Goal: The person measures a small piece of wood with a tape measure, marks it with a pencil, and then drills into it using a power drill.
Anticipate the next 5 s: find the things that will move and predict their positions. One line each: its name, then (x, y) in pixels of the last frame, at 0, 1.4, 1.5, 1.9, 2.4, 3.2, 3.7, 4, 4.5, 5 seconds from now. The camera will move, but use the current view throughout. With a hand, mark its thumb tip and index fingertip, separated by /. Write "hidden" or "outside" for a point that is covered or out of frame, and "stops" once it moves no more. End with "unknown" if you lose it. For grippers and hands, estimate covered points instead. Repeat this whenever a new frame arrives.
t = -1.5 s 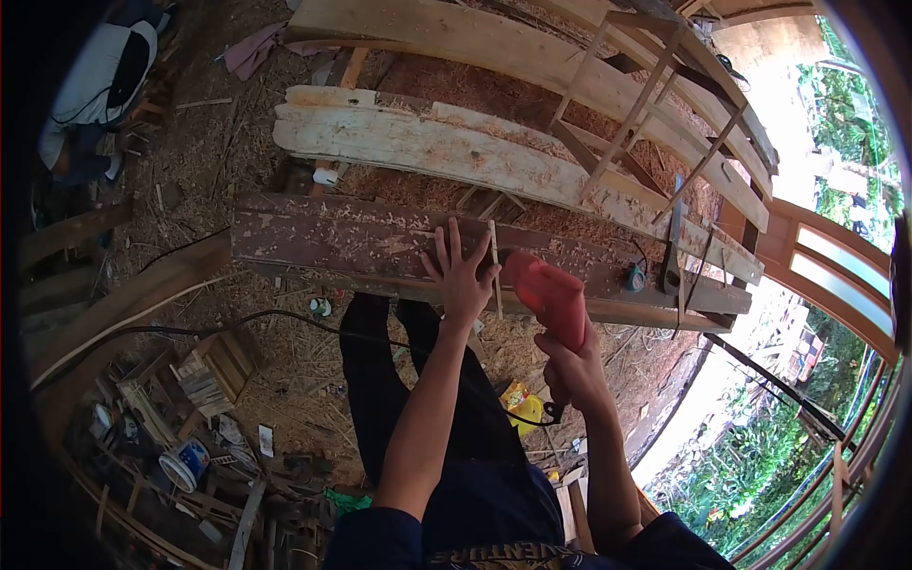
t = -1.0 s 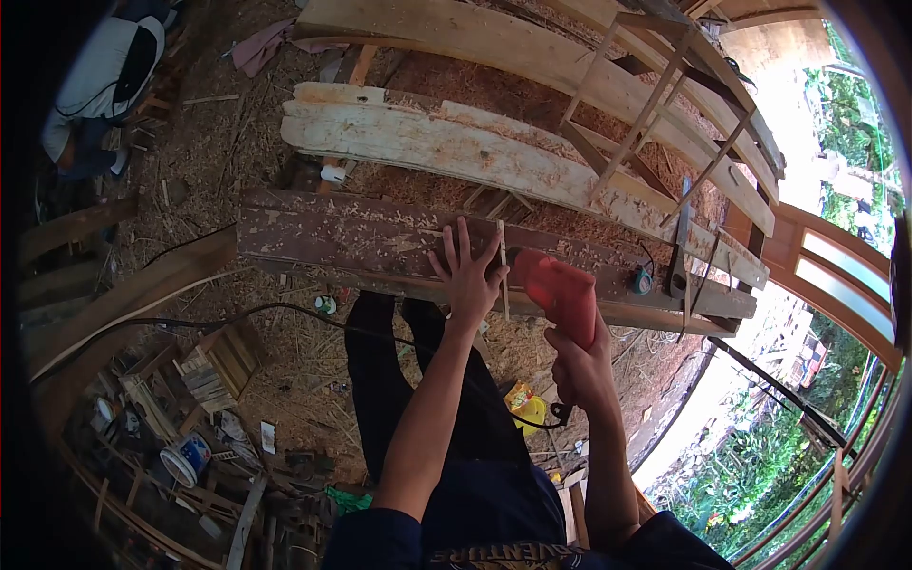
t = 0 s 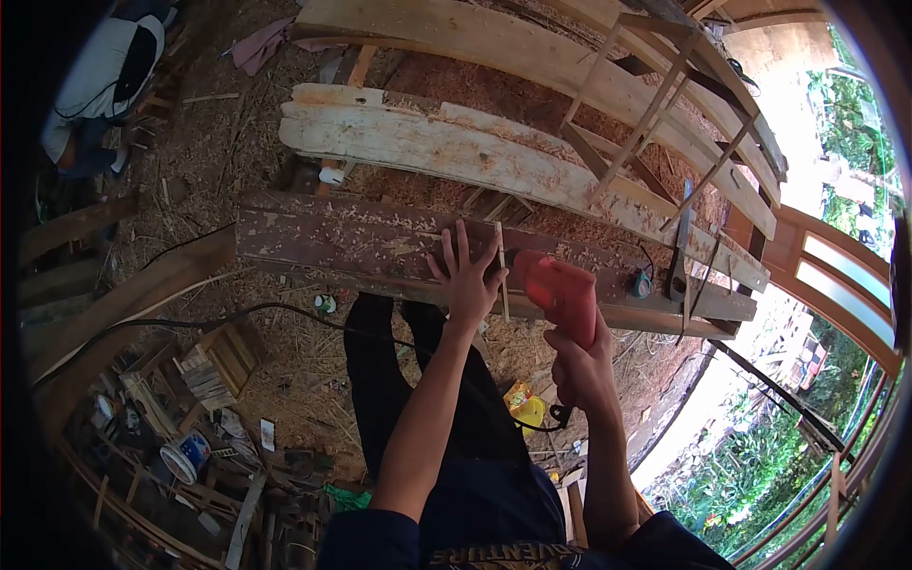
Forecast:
right hand: (553, 332)/(564, 301) (547, 338)/(561, 314) stops

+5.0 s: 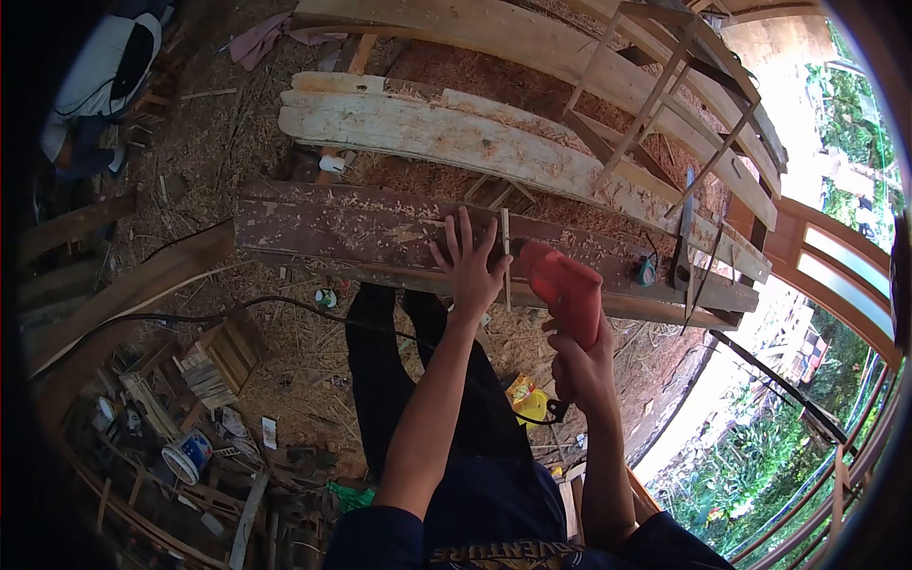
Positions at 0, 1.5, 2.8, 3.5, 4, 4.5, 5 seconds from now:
red corded power drill: (569, 289) (600, 325) (575, 317) (557, 325) (534, 324) (526, 325) (525, 325)
small thin wooden stick: (506, 259) (501, 249) (452, 220) (471, 247) stops
left hand: (509, 258)/(495, 222) (506, 262)/(496, 262) (455, 235)/(446, 222) (464, 255)/(461, 241) (459, 255)/(455, 251) stops
right hand: (557, 334)/(567, 306) (581, 365)/(592, 343) (555, 363)/(569, 337) (541, 375)/(557, 342) (520, 376)/(539, 329) (512, 377)/(536, 329) (512, 374)/(535, 328)

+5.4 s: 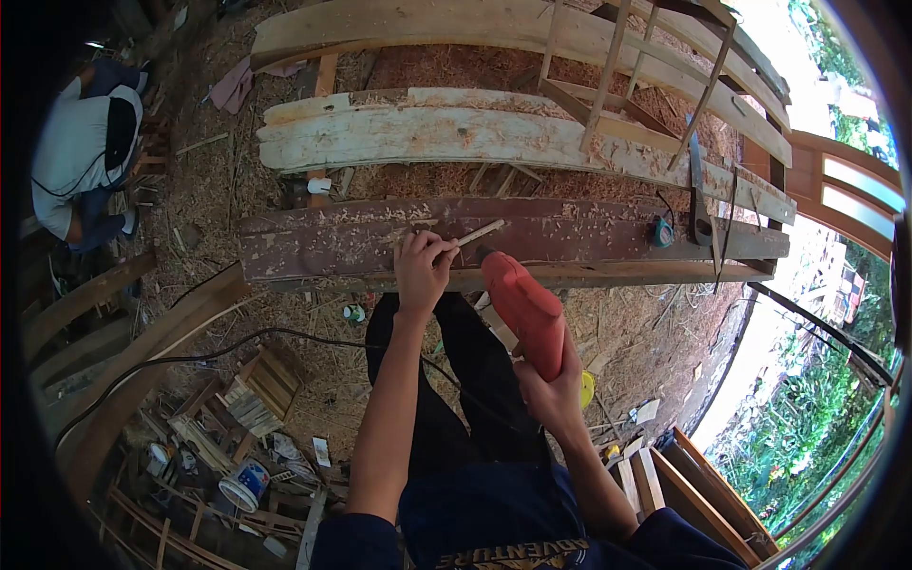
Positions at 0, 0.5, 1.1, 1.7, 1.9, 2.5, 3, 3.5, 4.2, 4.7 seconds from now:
red corded power drill: (527, 312) (527, 311) (531, 310) (511, 308) (516, 306) (513, 301) (514, 299) (514, 296) (514, 291) (512, 288)
right hand: (519, 365)/(537, 314) (519, 366)/(537, 315) (518, 363)/(537, 314) (501, 359)/(532, 297) (507, 356)/(538, 293) (502, 354)/(533, 290) (504, 352)/(535, 286) (503, 350)/(537, 282) (505, 346)/(535, 280) (503, 342)/(535, 278)

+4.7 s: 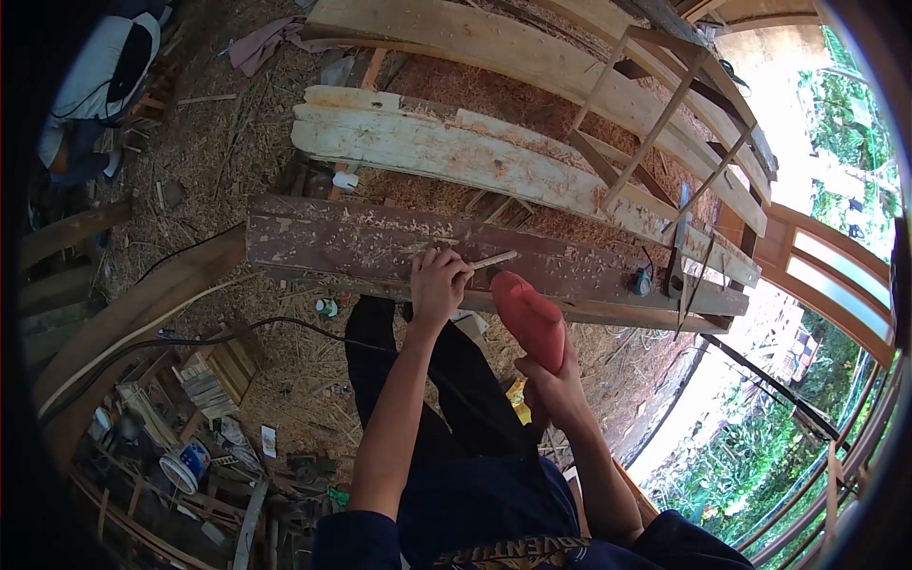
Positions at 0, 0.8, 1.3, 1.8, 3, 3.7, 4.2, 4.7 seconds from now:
red corded power drill: (532, 319) (536, 313) (539, 310) (539, 312) (541, 322) (537, 326) (535, 328) (564, 334)
right hand: (521, 366)/(549, 313) (522, 349)/(537, 327) (524, 344)/(538, 324) (525, 348)/(538, 329) (522, 359)/(532, 347) (522, 367)/(536, 335) (521, 374)/(544, 328) (546, 386)/(561, 350)

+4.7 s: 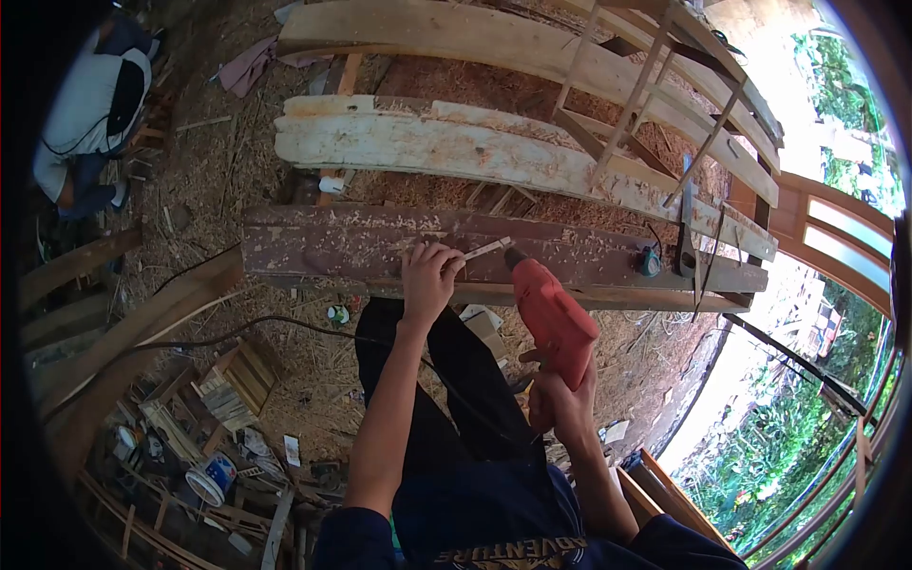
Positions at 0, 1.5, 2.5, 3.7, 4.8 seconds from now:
red corded power drill: (556, 319) (528, 320) (519, 317) (522, 317) (518, 310)
right hand: (540, 376)/(556, 336) (518, 377)/(543, 314) (510, 374)/(533, 311) (516, 372)/(535, 309) (515, 358)/(532, 301)

